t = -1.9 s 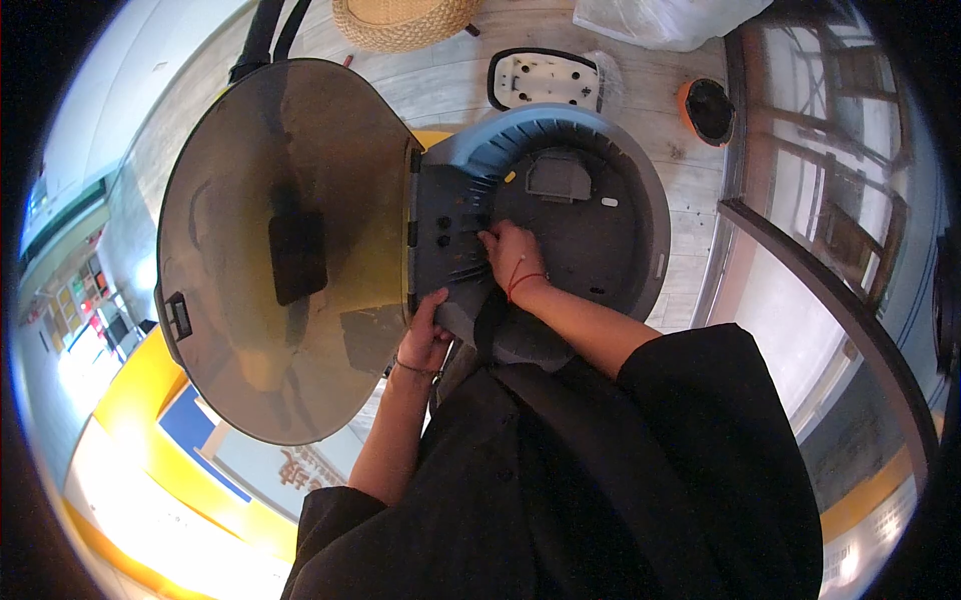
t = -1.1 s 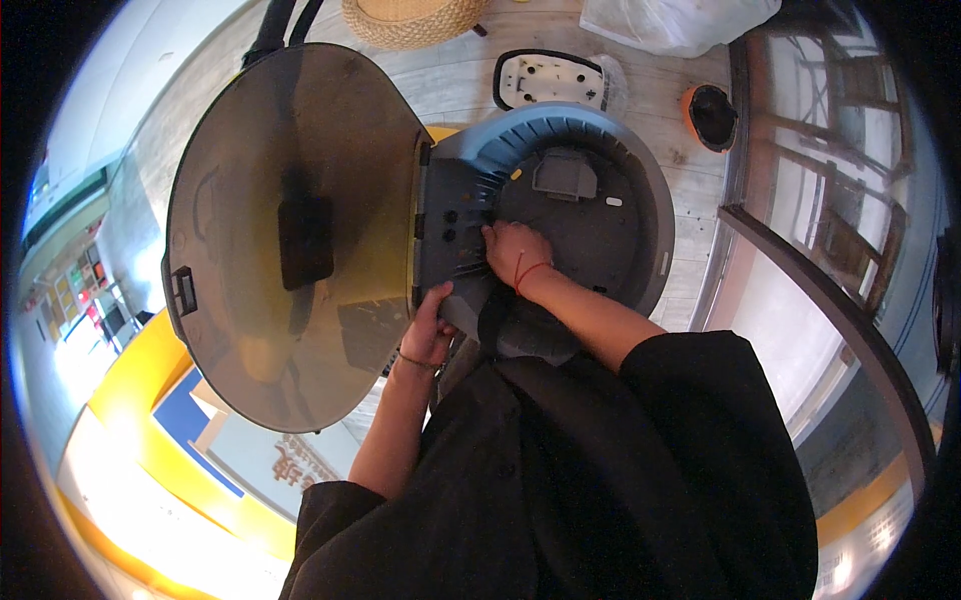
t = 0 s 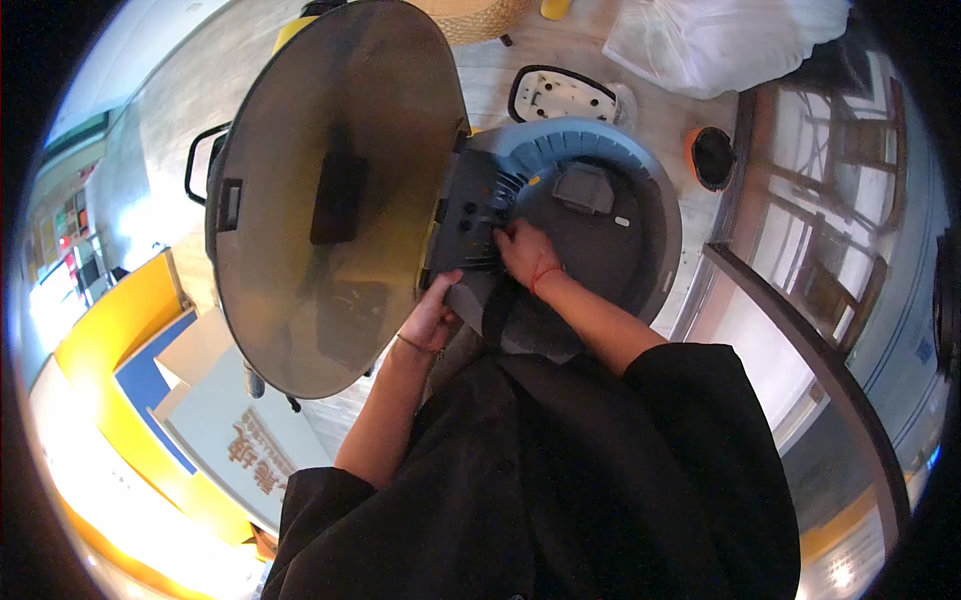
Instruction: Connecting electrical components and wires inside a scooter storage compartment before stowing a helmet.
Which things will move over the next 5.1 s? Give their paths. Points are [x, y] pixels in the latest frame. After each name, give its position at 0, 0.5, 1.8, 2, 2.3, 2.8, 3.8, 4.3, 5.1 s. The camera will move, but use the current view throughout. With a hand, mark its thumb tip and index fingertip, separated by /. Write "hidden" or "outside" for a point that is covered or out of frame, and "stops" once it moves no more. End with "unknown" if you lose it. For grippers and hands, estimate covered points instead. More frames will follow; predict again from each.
small dark metal bolt: hidden hidden hidden hidden hidden hidden [529, 243] [515, 210] [506, 205]
left hand: [456, 274]/[460, 272] [462, 273]/[469, 280] [463, 268]/[465, 293] [461, 268]/[467, 295] [464, 268]/[469, 298] [464, 266]/[468, 291] [463, 262]/[473, 263] [466, 262]/[479, 265] [467, 263]/[479, 274]
right hand: [498, 229]/[508, 236] [501, 228]/[511, 231] [506, 222]/[515, 230] [509, 232]/[517, 233] [485, 301]/[484, 289] [459, 325]/[458, 313] [530, 251]/[524, 237] [516, 214]/[515, 206] [504, 207]/[505, 197]

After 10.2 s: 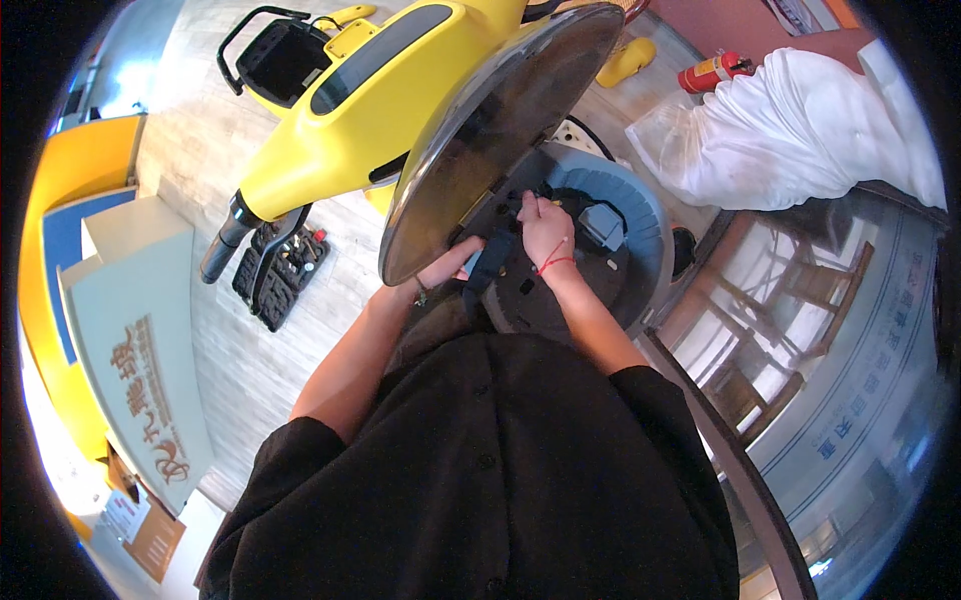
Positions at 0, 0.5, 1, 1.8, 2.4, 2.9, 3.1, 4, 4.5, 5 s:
right hand: [528, 195]/[525, 213] [522, 197]/[527, 207] [528, 195]/[523, 217] [527, 192]/[526, 207] [528, 192]/[531, 205] [522, 197]/[534, 204] [528, 189]/[527, 203] [523, 217]/[526, 211] [522, 222]/[527, 216] [523, 212]/[528, 220]

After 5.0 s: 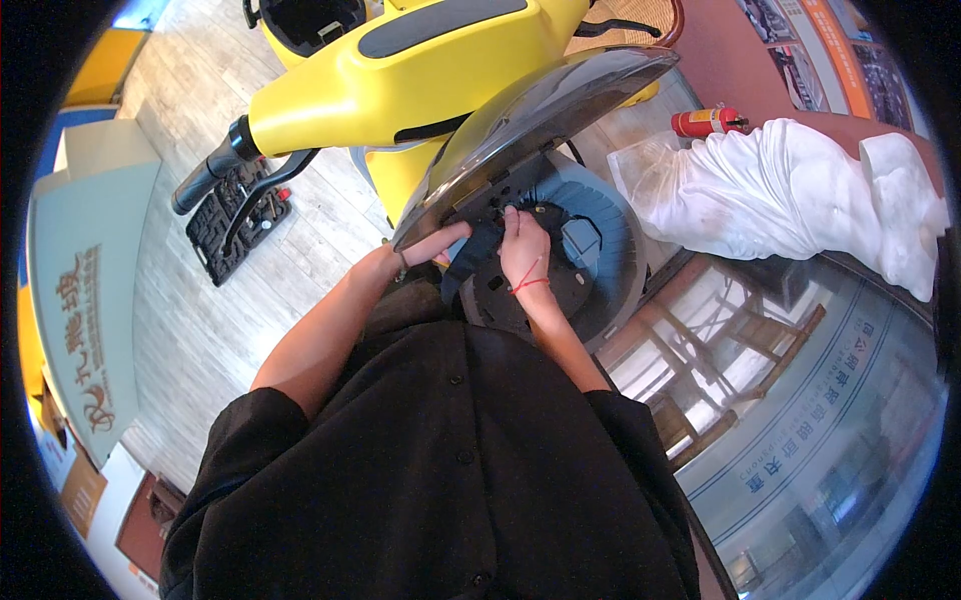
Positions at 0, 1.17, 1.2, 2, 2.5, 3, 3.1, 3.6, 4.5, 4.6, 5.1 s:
left hand: [472, 232]/[460, 227] [469, 233]/[460, 249] [468, 234]/[459, 250] [467, 228]/[459, 238] [472, 228]/[462, 220] [472, 226]/[463, 231] [471, 225]/[462, 231] [470, 228]/[458, 244] [468, 228]/[463, 241] [470, 228]/[465, 245] [473, 223]/[462, 253]

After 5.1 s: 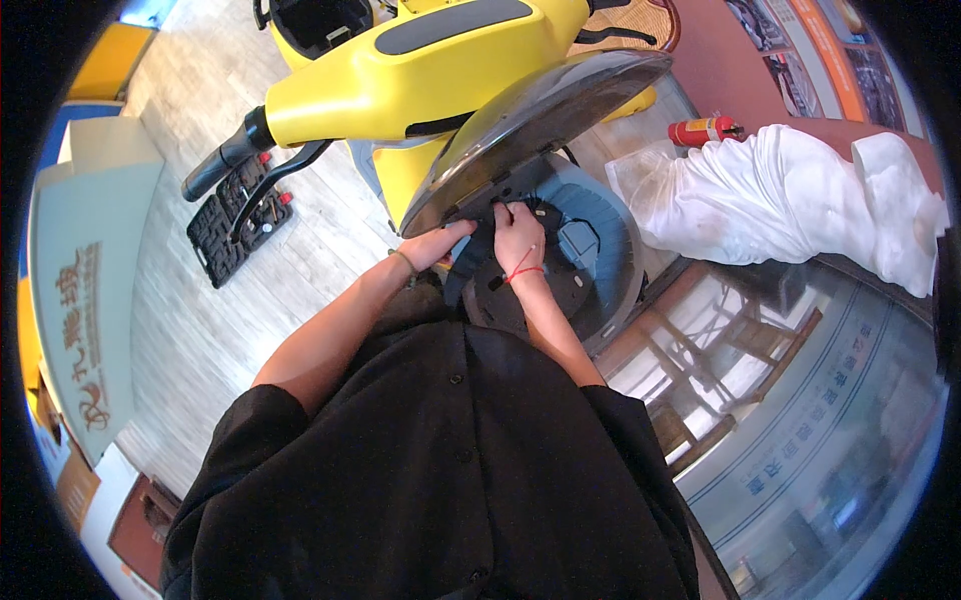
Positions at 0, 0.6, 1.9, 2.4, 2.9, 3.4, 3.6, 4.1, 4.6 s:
left hand: [477, 223]/[466, 253] [472, 280]/[456, 252] [347, 316]/[345, 316] [350, 329]/[352, 327] [351, 328]/[351, 328] [367, 336]/[368, 334] [367, 330]/[368, 326] [426, 248]/[418, 228] [450, 268]/[448, 258]
right hand: [501, 204]/[507, 214] [507, 201]/[501, 209] [513, 237]/[515, 234] [515, 235]/[521, 233] [510, 225]/[509, 236] stops

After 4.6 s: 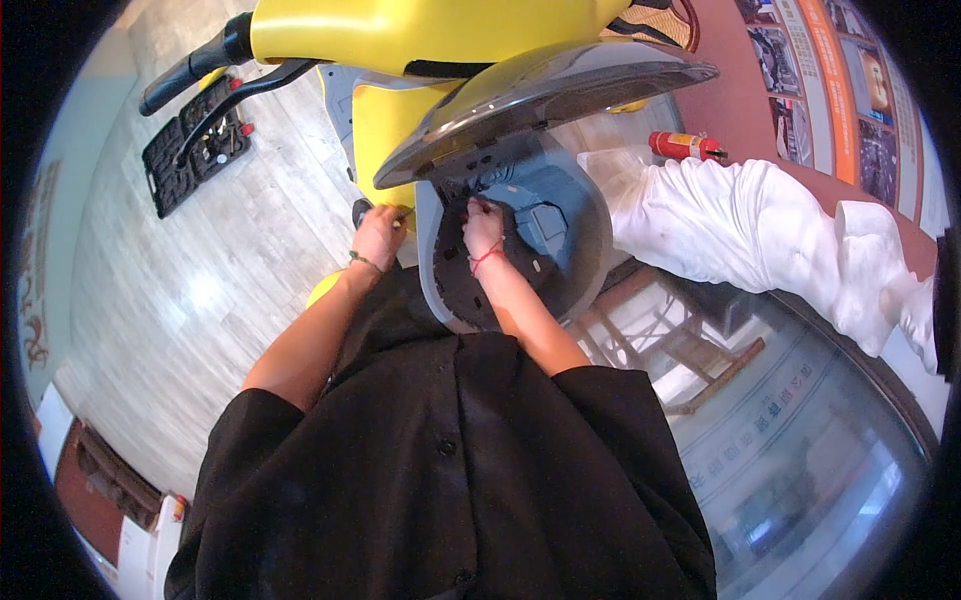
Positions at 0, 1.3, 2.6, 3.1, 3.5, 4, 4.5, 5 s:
blue-grey scooter storage basket with tinted lid: [508, 225] [500, 224] [494, 223] [483, 210] [481, 207] [487, 208] [488, 213] [494, 215]
small dark metal bolt: [480, 204] [471, 201] [469, 204] [464, 199] [460, 194] [463, 196] [466, 196] hidden
left hand: [401, 230]/[401, 219] [399, 219]/[394, 213] [388, 219]/[390, 219] [292, 141]/[301, 125] outside outside/[253, 7] outside/[260, 16] outside/[253, 5]
right hand: [473, 197]/[467, 210] [465, 199]/[471, 199] [463, 195]/[458, 206] [454, 185]/[441, 200] [455, 186]/[451, 197] [461, 185]/[458, 195] [460, 187]/[453, 197] [467, 190]/[457, 204]

